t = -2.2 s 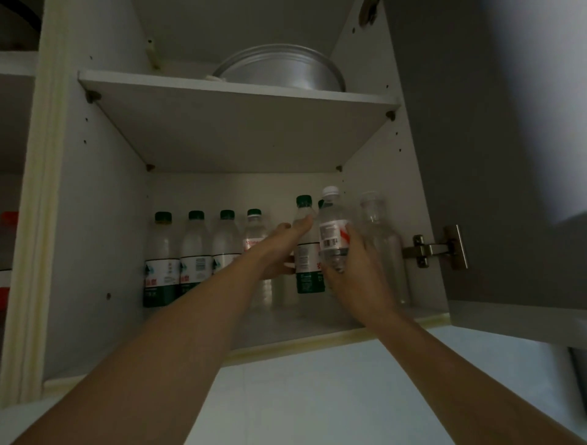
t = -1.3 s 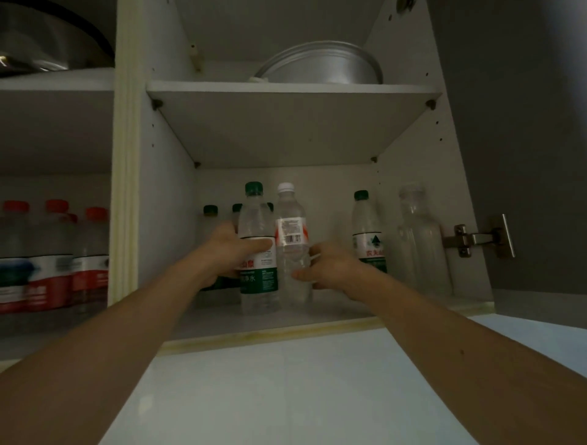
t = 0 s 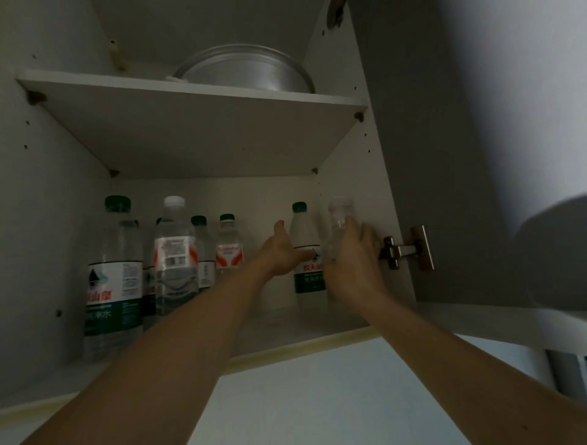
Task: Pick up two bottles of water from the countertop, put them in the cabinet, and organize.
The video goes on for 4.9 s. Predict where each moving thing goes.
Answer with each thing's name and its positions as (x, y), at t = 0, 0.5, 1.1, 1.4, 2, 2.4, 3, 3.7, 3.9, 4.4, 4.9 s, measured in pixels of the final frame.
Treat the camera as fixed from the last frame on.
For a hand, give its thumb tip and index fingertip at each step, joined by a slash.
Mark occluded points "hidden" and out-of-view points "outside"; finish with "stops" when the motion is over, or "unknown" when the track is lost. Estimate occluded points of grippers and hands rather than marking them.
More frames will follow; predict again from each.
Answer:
green-capped water bottle with green label: (115, 280) (115, 280) (115, 280) (115, 280) (115, 280) (115, 280) (116, 269) (176, 269) (201, 267) (190, 270) (184, 268)
white-capped water bottle with red label: (175, 266) (175, 266) (175, 266) (175, 266) (175, 266) (175, 266) (183, 264) (264, 259) (306, 252) stops
green-capped water bottle with green label: (306, 257) (302, 257) (276, 263) (266, 265) (260, 266) stops
clear unlabeled bottle: (343, 252) (332, 259) (308, 263) (294, 265) (287, 267) stops
left hand: (315, 251)/(281, 220) (311, 255)/(301, 251) (291, 270)/(278, 212) (279, 271)/(267, 216) (276, 272)/(261, 221) (277, 262)/(261, 220) (154, 250)/(107, 216) (190, 267)/(169, 236) (217, 266)/(201, 235) (209, 267)/(193, 232) (205, 267)/(188, 235)
right hand: (329, 266)/(342, 223) (320, 269)/(337, 240) (304, 276)/(310, 252) (297, 277)/(299, 259) (288, 277)/(294, 253) (282, 272)/(298, 251) (160, 275)/(168, 267) (248, 279)/(248, 260) (293, 273)/(297, 253) (306, 270)/(315, 259) (301, 273)/(308, 263)

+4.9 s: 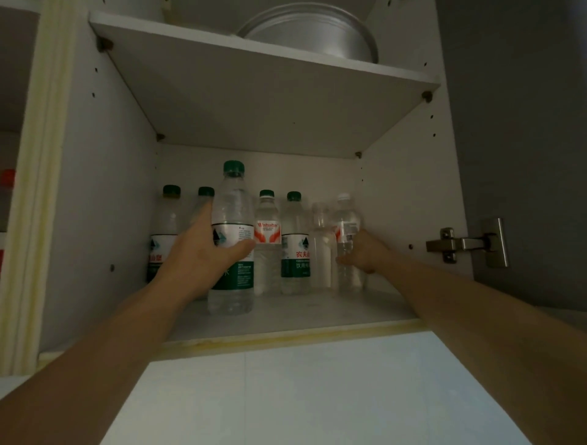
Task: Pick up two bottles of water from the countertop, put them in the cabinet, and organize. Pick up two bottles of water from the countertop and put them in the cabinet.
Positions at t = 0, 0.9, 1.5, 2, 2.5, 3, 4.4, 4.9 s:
left hand: (254, 240)/(237, 206) outside unknown
right hand: (338, 259)/(345, 250) outside unknown

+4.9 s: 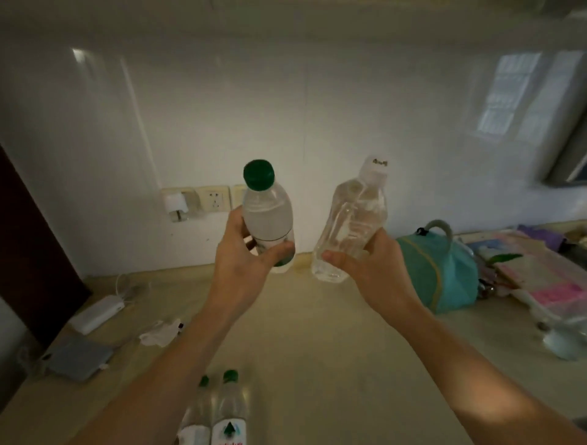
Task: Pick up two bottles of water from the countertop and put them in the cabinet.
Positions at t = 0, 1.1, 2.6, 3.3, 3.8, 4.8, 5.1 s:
green-capped water bottle with green label: (269, 218) outside outside outside hidden hidden hidden
clear unlabeled bottle with white cap: (350, 220) outside outside outside hidden hidden hidden
green-capped water bottle with green label: (195, 424) (195, 424) (195, 424) (195, 424) outside (295, 387) (313, 385)
green-capped water bottle with green label: (229, 420) (229, 420) (229, 420) (229, 420) (229, 435) (323, 382) (342, 380)
left hand: (292, 246)/(261, 209) outside outside (216, 16)/(229, 50) (203, 394)/(190, 397) (304, 385)/(274, 360) (318, 385)/(292, 361)
right hand: (324, 253)/(338, 228) outside outside (300, 96)/(292, 102) (229, 399)/(248, 387) (320, 379)/(328, 366) (338, 377)/(345, 363)

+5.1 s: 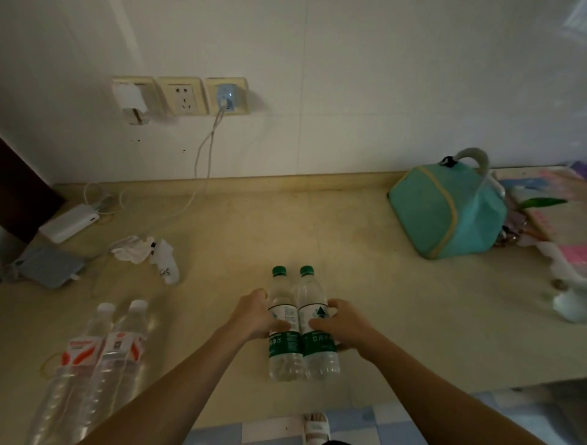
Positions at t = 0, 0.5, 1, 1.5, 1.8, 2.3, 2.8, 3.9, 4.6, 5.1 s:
green-capped water bottle with green label: (284, 324) (281, 327) (271, 284) (265, 280) (265, 282) (264, 278) (267, 246) hidden hidden hidden
green-capped water bottle with green label: (316, 323) (314, 326) (316, 286) (312, 266) (314, 263) (316, 261) (332, 245) hidden hidden hidden
left hand: (288, 327)/(266, 299) (287, 268)/(276, 268) (269, 234)/(268, 222) (264, 259)/(270, 234) (274, 276)/(263, 233) (287, 293)/(258, 272) (287, 270)/(262, 244) unknown
right hand: (310, 322)/(322, 306) (294, 271)/(300, 271) (305, 235)/(310, 226) (308, 248)/(312, 228) (312, 260)/(320, 232) (300, 285)/(315, 254) (310, 271)/(329, 243) unknown

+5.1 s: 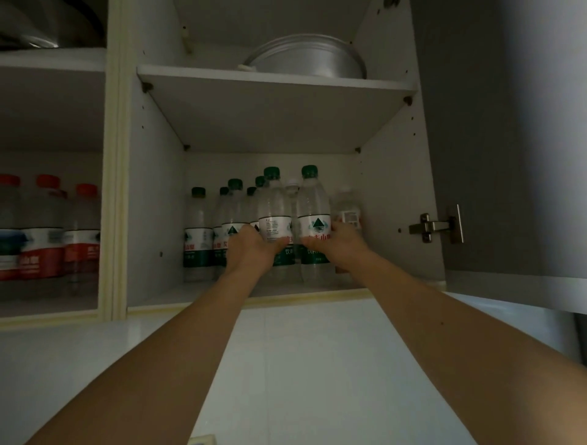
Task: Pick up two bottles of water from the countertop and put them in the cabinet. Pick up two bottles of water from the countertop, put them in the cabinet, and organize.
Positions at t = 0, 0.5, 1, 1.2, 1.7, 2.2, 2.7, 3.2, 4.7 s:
green-capped water bottle with green label: (275, 228) (293, 183) stops
left hand: (289, 238)/(267, 243) (230, 225)/(226, 230) outside outside unknown
right hand: (301, 241)/(308, 230) (291, 238)/(293, 223) outside outside unknown

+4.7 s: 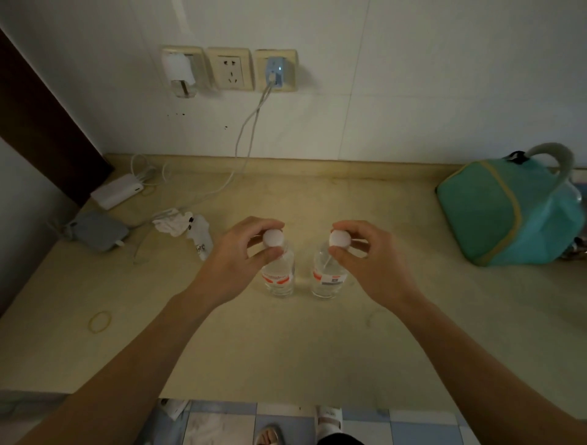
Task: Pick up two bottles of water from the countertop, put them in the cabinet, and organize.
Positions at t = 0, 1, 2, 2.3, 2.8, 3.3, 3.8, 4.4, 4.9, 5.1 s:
left hand: (281, 249)/(285, 227) (293, 291)/(277, 254) unknown
right hand: (331, 249)/(333, 227) (316, 290)/(330, 260) unknown

